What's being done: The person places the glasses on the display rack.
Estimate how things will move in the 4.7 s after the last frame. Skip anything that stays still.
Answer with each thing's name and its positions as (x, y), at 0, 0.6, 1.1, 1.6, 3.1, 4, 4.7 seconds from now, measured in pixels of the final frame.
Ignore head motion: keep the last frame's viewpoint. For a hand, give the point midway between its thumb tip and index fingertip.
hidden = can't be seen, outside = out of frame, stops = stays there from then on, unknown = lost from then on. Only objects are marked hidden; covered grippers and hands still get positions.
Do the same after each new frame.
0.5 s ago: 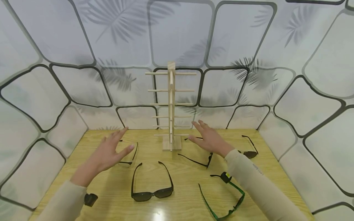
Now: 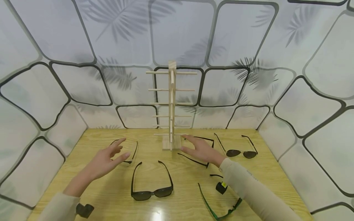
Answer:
black thick-framed sunglasses: (153, 193) (153, 193) (153, 193) (152, 193) (149, 181) (154, 168) (161, 159)
left hand: (128, 145) (132, 163) (132, 171) (134, 179) (131, 165) (136, 151) (145, 142)
right hand: (180, 141) (171, 158) (168, 166) (167, 171) (166, 160) (173, 149) (180, 142)

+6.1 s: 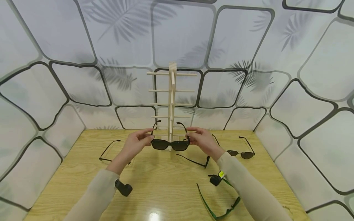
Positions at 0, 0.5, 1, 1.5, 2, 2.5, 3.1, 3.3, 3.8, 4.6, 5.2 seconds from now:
left hand: (154, 132) (154, 130) (155, 129) (155, 129) (155, 129) (155, 129) (149, 133) (149, 140) (166, 160) (190, 165) (199, 167)
right hand: (187, 130) (186, 128) (186, 127) (186, 128) (186, 127) (187, 126) (194, 127) (200, 129) (207, 131) (207, 134) (206, 138)

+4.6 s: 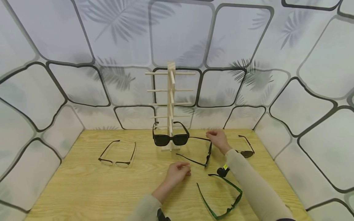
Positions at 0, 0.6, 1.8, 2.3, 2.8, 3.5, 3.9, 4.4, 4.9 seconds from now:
black slim-framed sunglasses: (209, 153) (208, 153) (209, 156) (212, 155) (216, 152) (215, 146) (210, 144) (200, 144) (188, 142)
left hand: (190, 164) (199, 166) (198, 162) (197, 155) (199, 151) (195, 143) (190, 140) (179, 140) (167, 139)
right hand: (206, 133) (205, 138) (213, 141) (221, 142) (226, 138) (226, 132) (221, 129) (212, 129) (201, 127)

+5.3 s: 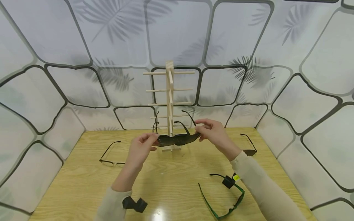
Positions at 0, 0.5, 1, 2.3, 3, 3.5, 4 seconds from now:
black slim-framed sunglasses: (178, 139) (172, 134) (170, 132) stops
left hand: (158, 135) (153, 127) (152, 125) (153, 124) (152, 123) (152, 122) (149, 122)
right hand: (195, 125) (190, 121) (187, 119) (186, 119) (186, 119) (186, 118) (190, 118)

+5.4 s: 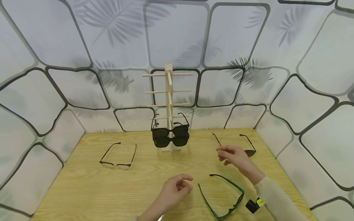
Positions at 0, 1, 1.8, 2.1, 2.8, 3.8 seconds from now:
green-framed sunglasses: (231, 209) (231, 209) (231, 208) (228, 206) (218, 196) (202, 176)
left hand: (193, 182) (207, 205) (210, 205) (206, 199) (197, 185) (179, 162)
right hand: (217, 150) (224, 166) (224, 175) (223, 173) (217, 165) (211, 149)

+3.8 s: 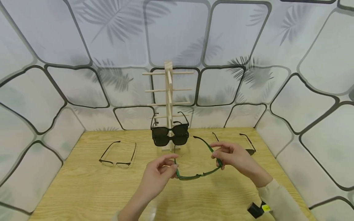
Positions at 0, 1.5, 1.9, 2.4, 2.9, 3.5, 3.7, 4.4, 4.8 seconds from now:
green-framed sunglasses: (201, 175) (177, 142) (175, 134) (172, 127) (171, 120) (170, 117) stops
left hand: (179, 161) (155, 127) (153, 121) (151, 115) (151, 110) stops
right hand: (211, 149) (193, 121) (191, 116) (188, 110) (186, 106) stops

